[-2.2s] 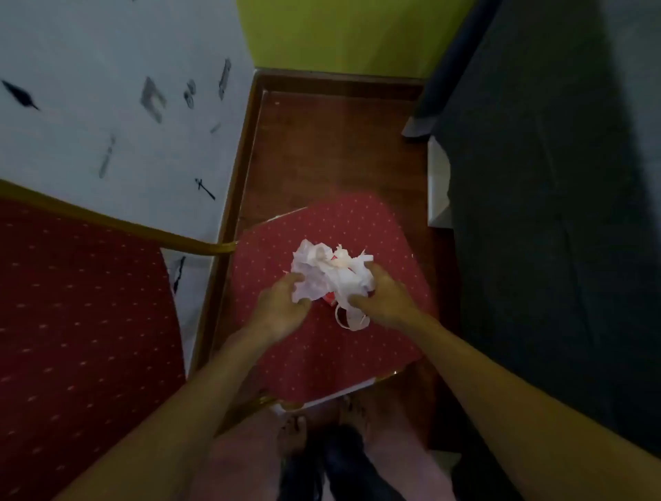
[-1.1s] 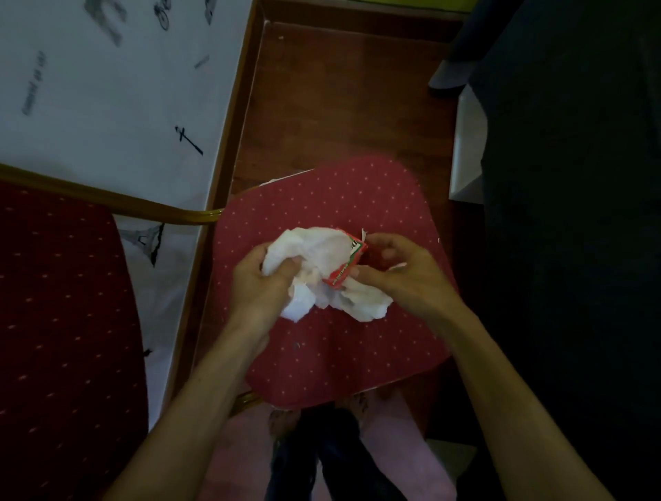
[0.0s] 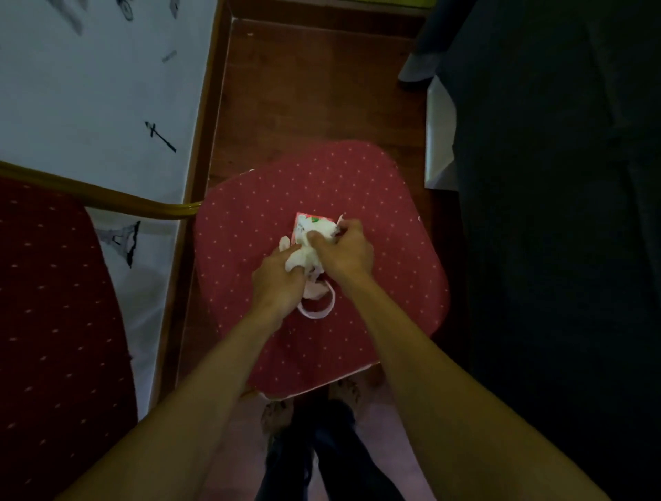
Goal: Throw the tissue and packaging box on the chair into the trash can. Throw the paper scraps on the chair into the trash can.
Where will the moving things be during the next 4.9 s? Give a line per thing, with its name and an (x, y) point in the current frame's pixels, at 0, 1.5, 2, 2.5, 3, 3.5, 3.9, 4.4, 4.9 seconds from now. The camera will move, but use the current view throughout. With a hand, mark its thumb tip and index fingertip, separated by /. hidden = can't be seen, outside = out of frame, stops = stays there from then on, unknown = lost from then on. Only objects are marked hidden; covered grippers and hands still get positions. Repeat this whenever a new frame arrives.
crumpled white tissue with small red box: (312, 258) outside outside outside outside stops
small white paper scrap: hidden (333, 276) (333, 276) (333, 276) (333, 276) (333, 276) (333, 276) (333, 276) (341, 290)

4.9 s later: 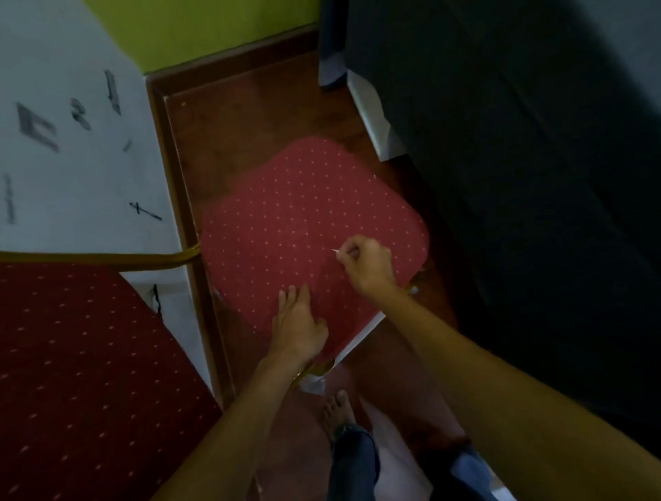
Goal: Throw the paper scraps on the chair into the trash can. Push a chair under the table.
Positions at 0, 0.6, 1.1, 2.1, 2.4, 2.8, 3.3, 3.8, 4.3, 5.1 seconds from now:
small white paper scrap: (337, 252) outside outside hidden hidden hidden hidden hidden hidden hidden
red padded chair with gold frame: (284, 258) (284, 258) (284, 258) (284, 258) (284, 258) (284, 258) (284, 258) (284, 258) (269, 271) (343, 205)
left hand: (320, 316)/(305, 281) outside outside outside outside unknown
right hand: (342, 254)/(341, 259) outside outside outside outside unknown

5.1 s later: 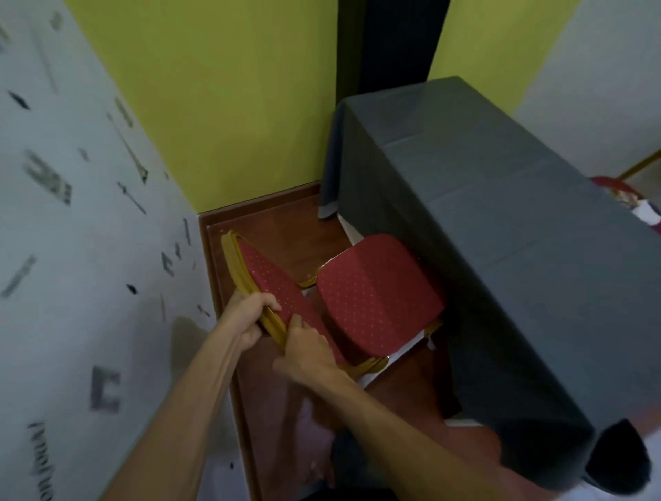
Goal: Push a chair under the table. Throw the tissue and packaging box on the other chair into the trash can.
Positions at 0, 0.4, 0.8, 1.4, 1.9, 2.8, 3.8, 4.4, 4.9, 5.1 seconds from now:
red padded chair with gold frame: (346, 305) (371, 265) (380, 242) (379, 230) (375, 224) (411, 250) hidden hidden hidden hidden
left hand: (278, 314)/(278, 291) (323, 258)/(319, 240) (343, 231)/(338, 216) (361, 219)/(357, 205) (367, 223)/(360, 207) (504, 289)/(512, 268) outside outside outside outside
right hand: (277, 360)/(299, 316) (322, 297)/(333, 273) (345, 266)/(346, 250) (359, 251)/(361, 242) (367, 260)/(368, 249) (523, 316)/(526, 311) outside outside outside outside

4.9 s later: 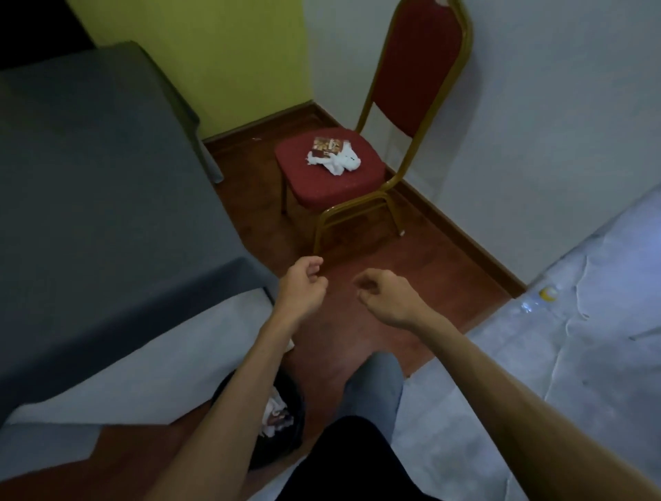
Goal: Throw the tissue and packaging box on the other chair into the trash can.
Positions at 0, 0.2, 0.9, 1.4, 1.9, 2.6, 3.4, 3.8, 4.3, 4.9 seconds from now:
brown snack box with white tissue: (333, 154) (333, 154) (333, 154) (333, 154) (333, 154) (332, 152) (332, 142) (300, 120) (179, 119) (176, 364)
left hand: (321, 275)/(320, 256) (322, 245)/(321, 228) (326, 121)/(325, 116) (323, 104)/(320, 104) (332, 125)/(329, 128) (346, 154)/(314, 152) (330, 147)/(328, 149) (291, 131)/(285, 125) (171, 133)/(169, 136) (183, 377)/(183, 383)
right hand: (360, 290)/(353, 281) (359, 248)/(350, 242) (367, 119)/(360, 120) (359, 110)/(352, 113) (354, 121)/(349, 127) (331, 150)/(340, 153) (331, 134)/(328, 147) (298, 118)/(296, 128) (182, 134)/(177, 138) (176, 363)/(176, 356)

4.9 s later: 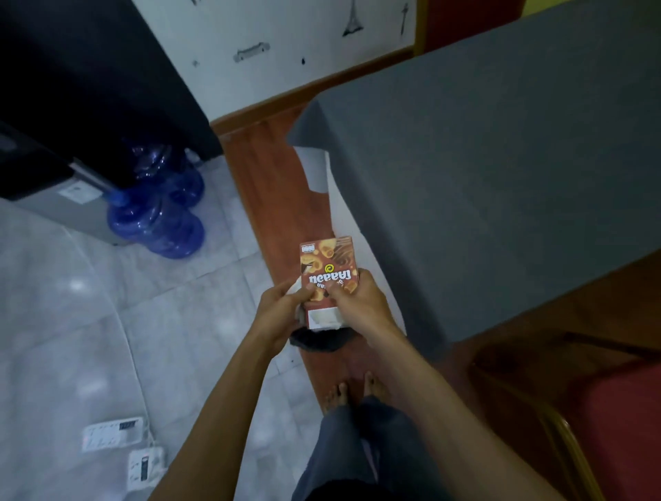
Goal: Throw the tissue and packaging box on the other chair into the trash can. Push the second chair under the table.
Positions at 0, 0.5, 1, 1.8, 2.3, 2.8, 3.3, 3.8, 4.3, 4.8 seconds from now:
brown snack box with white tissue: (327, 281) (324, 309) (325, 312) (334, 326) stops
red padded chair with gold frame: (620, 434) (620, 434) (620, 434) (620, 434) (620, 434) (620, 434) outside outside outside outside
left hand: (315, 288)/(315, 284) (320, 304)/(312, 303) (318, 317)/(314, 304) (469, 300)/(472, 253) outside outside outside unknown
right hand: (328, 281)/(340, 274) (322, 306)/(332, 292) (331, 317)/(332, 307) (519, 325)/(506, 294) outside unknown

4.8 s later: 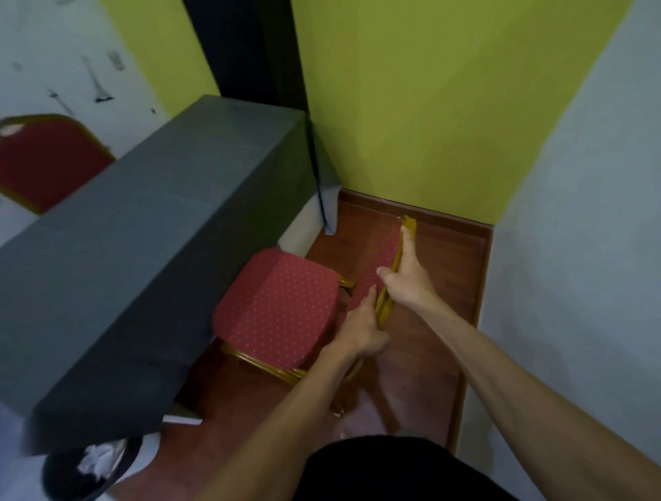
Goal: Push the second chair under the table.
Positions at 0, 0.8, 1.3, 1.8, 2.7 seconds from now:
red padded chair with gold frame: (315, 310) (287, 290) (283, 287) (271, 279) (271, 267)
left hand: (381, 339)/(370, 283) (300, 299)/(299, 260) (295, 280)/(296, 242) (255, 271)/(261, 234) (250, 260)/(242, 239)
right hand: (380, 267)/(406, 226) (310, 237)/(313, 219) (307, 217)/(304, 204) (264, 208)/(265, 196) (251, 198)/(261, 197)

